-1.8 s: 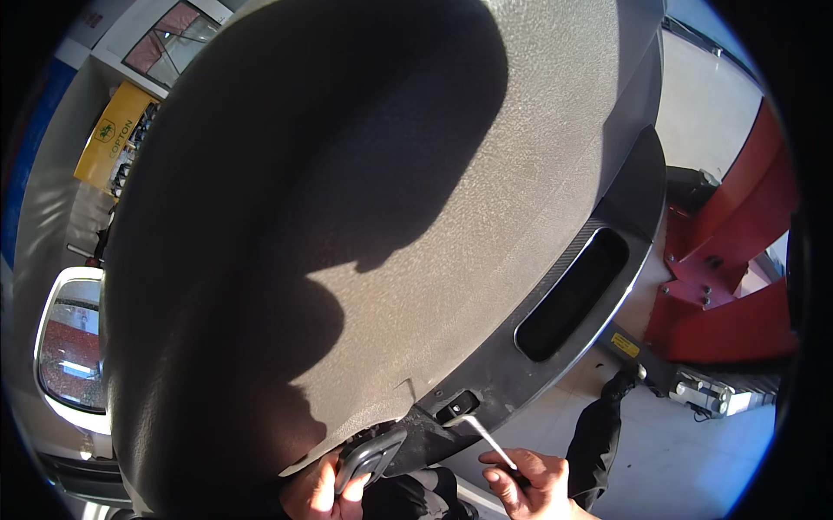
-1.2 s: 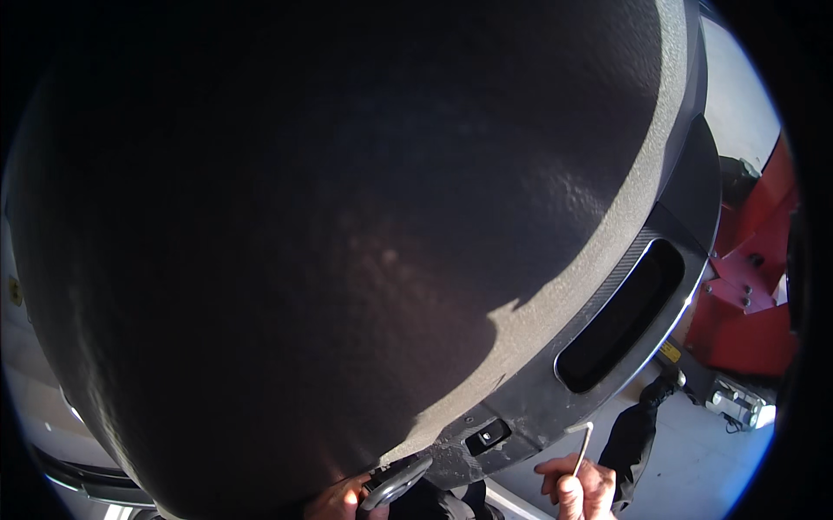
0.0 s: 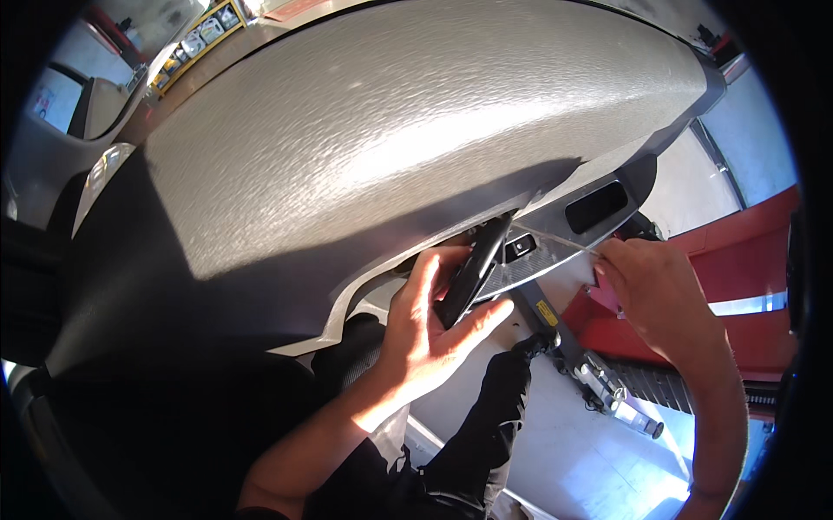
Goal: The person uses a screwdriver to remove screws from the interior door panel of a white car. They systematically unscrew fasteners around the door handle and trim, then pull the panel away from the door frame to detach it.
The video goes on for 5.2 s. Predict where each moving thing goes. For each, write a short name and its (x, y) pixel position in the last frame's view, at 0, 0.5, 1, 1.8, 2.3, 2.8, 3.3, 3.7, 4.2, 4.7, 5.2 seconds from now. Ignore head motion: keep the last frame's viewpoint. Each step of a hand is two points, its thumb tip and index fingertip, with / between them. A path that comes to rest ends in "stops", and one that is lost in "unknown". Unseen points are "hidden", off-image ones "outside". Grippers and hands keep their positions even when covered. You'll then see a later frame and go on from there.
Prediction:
metal hook tool with red and black handle: (586, 248) (577, 256) (593, 262) (594, 329) (550, 284) (550, 287) (549, 283) (552, 277) (546, 268) (549, 278) (595, 326)
dark interior door handle assembly: (474, 269) (478, 262) (498, 254) (484, 263) (490, 257) (492, 259) (492, 258) (492, 257) (487, 253) (493, 257) (500, 255)
left hand: (504, 304)/(475, 256) (488, 302)/(476, 245) (509, 274)/(506, 243) (489, 292)/(471, 225) (485, 296)/(475, 222) (501, 298)/(479, 212) (499, 303)/(482, 209) (500, 303)/(486, 221) (500, 305)/(481, 235) (508, 309)/(485, 246) (507, 300)/(485, 241)
right hand: (601, 268)/(616, 272) (603, 283)/(598, 263) (612, 287)/(614, 257) (556, 312)/(546, 312) (489, 258)/(502, 250) (504, 267)/(497, 279) (510, 263)/(504, 270) (510, 259)/(507, 267) (505, 253)/(500, 253) (501, 265)/(497, 262) (570, 320)/(554, 324)

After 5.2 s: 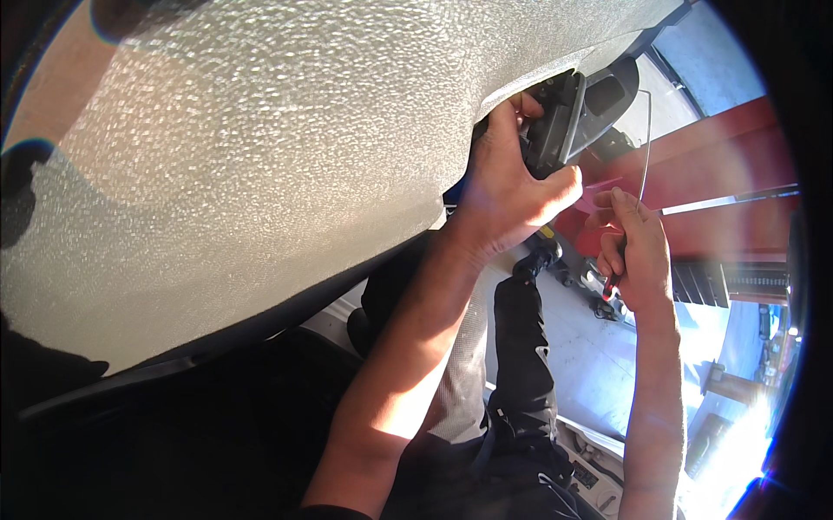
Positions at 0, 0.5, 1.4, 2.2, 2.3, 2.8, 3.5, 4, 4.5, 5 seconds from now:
metal hook tool with red and black handle: (642, 192) (631, 161) (553, 301) (636, 211) (649, 185) (673, 96) (666, 81) (649, 50) (631, 42) (626, 42)
dark interior door handle assembly: (556, 123) (536, 123) (488, 122) (507, 159) hidden hidden hidden (544, 113) stops
left hand: (573, 169)/(535, 114) (529, 160)/(514, 103) (493, 119)/(471, 86) (516, 181)/(488, 141) (507, 184)/(493, 153) (501, 211)/(487, 176) (511, 186)/(504, 154) (527, 150)/(527, 109) (523, 155)/(526, 112) (529, 154)/(527, 117)
right hand: (621, 188)/(598, 202) (628, 167)/(600, 174) (560, 333)/(559, 301) (669, 235)/(656, 210) (688, 209)/(672, 180) (695, 108)/(676, 76) (709, 93)/(677, 70) (702, 45)/(668, 38) (666, 15)/(648, 32) (665, 23)/(651, 37)

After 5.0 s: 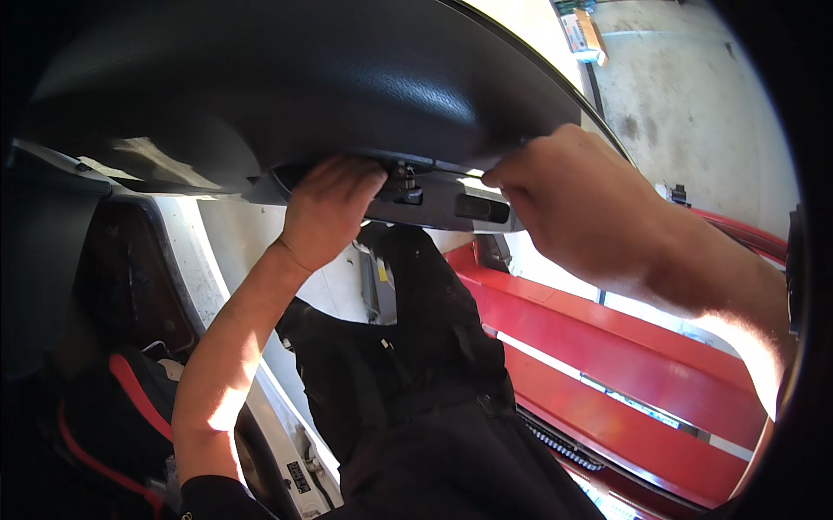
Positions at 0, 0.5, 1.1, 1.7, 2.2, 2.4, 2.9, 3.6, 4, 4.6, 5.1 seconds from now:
metal hook tool with red and black handle: (476, 175) (506, 227) (439, 251) (437, 241) (453, 221) (456, 225) (491, 274) (454, 215) (470, 205) (457, 228) (435, 252)
dark interior door handle assembly: (396, 179) (398, 167) (371, 150) (351, 171) (372, 174) (369, 175) (355, 170) (342, 178) (349, 176) (359, 175) (353, 172)
left hand: (367, 196)/(380, 173) (407, 205)/(374, 176) (394, 165)/(352, 142) (380, 179)/(348, 154) (402, 187)/(371, 166) (399, 184)/(370, 160) (383, 187)/(351, 159) (365, 192)/(339, 164) (372, 193)/(342, 167) (384, 192)/(354, 163) (379, 191)/(349, 161)
right hand: (527, 186)/(509, 188) (533, 262)/(529, 238) (445, 277)/(451, 263) (443, 264)/(449, 255) (462, 247)/(469, 234) (465, 252)/(472, 241) (492, 301)/(496, 293) (469, 234)/(470, 230) (492, 235)/(487, 226) (469, 252)/(474, 249) (442, 280)/(453, 281)

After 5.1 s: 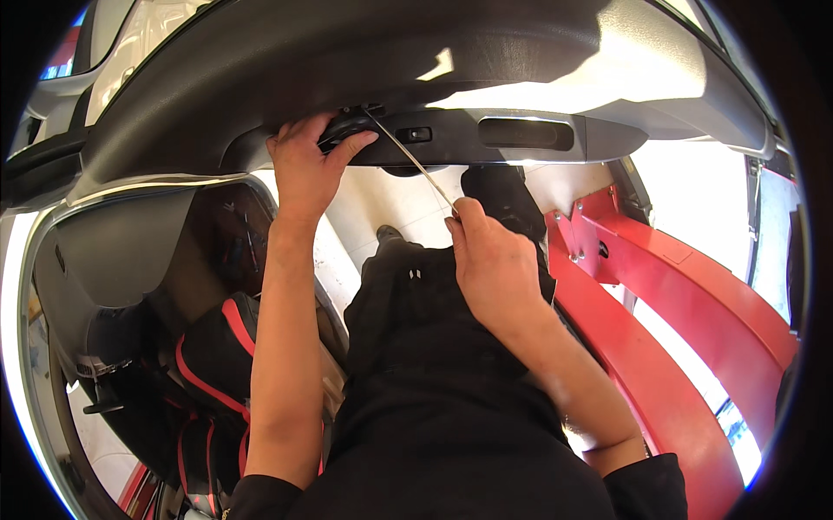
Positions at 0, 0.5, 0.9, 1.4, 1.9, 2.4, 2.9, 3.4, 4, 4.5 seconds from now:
metal hook tool with red and black handle: (439, 190) (452, 147) (449, 172) (464, 222) (444, 180) (436, 188) (478, 281) (473, 244) (408, 227) (431, 211)
dark interior door handle assembly: (348, 126) (352, 126) (355, 126) (350, 133) (346, 147) (347, 137) (352, 124) (349, 132) (336, 131) (325, 143)
left hand: (377, 136)/(347, 117) (374, 137)/(342, 119) (375, 136)/(346, 114) (367, 142)/(339, 122) (360, 157)/(334, 134) (363, 150)/(335, 125) (363, 143)/(342, 119) (379, 132)/(336, 129) (346, 143)/(336, 129) (333, 159)/(316, 138)
right hand: (450, 222)/(469, 222) (474, 176)/(494, 170) (463, 208)/(478, 204) (482, 263)/(491, 252) (465, 212)/(468, 193) (450, 225)/(463, 223) (496, 296)/(507, 294) (478, 279)/(487, 273) (412, 259)/(417, 251) (445, 232)/(445, 217)

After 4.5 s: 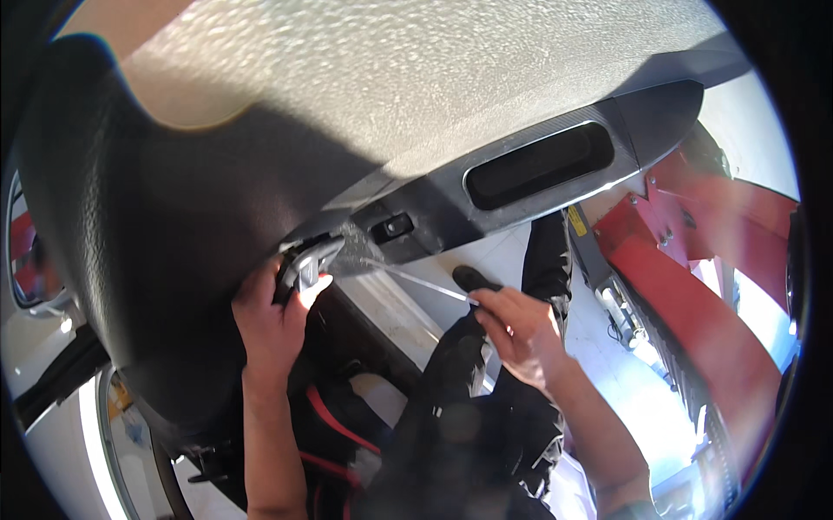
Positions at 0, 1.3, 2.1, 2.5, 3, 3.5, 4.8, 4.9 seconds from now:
metal hook tool with red and black handle: (458, 295) (393, 276) (343, 280) (351, 285) (370, 272) (387, 243) stops
dark interior door handle assembly: (307, 264) (321, 267) (298, 258) (304, 271) (324, 241) (313, 247) (318, 248) (312, 253)
left hand: (322, 278)/(296, 262) (317, 283)/(307, 260) (294, 278)/(267, 266) (298, 301)/(271, 279) (319, 270)/(309, 227) (289, 279)/(287, 244) (342, 252)/(316, 245) (337, 254)/(316, 246)
right hand: (483, 315)/(477, 299) (309, 303)/(362, 238) (295, 248)/(313, 252) (303, 257)/(327, 262) (295, 268)/(329, 239) (288, 248)/(351, 225) (300, 272)/(348, 236) (297, 272)/(347, 236)

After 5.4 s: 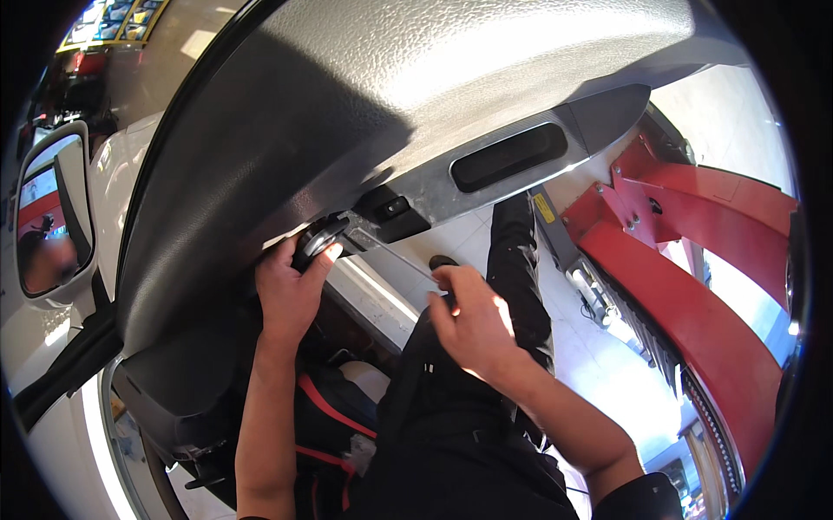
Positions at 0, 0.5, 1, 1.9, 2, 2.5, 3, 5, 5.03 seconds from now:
metal hook tool with red and black handle: (423, 273) (422, 248) (425, 242) (420, 241) (418, 242) (420, 222) (495, 256) (424, 262) (424, 261)
dark interior door handle assembly: (319, 240) (320, 246) (323, 246) (327, 239) (326, 238) (326, 236) (329, 238) (336, 232) (334, 232)
right hand: (431, 296)/(437, 273) (460, 273)/(451, 248) (454, 259)/(452, 247) (443, 256)/(448, 252) (436, 259)/(445, 259) (451, 236)/(447, 224) (534, 268)/(529, 255) (460, 300)/(457, 283) (460, 304)/(457, 288)

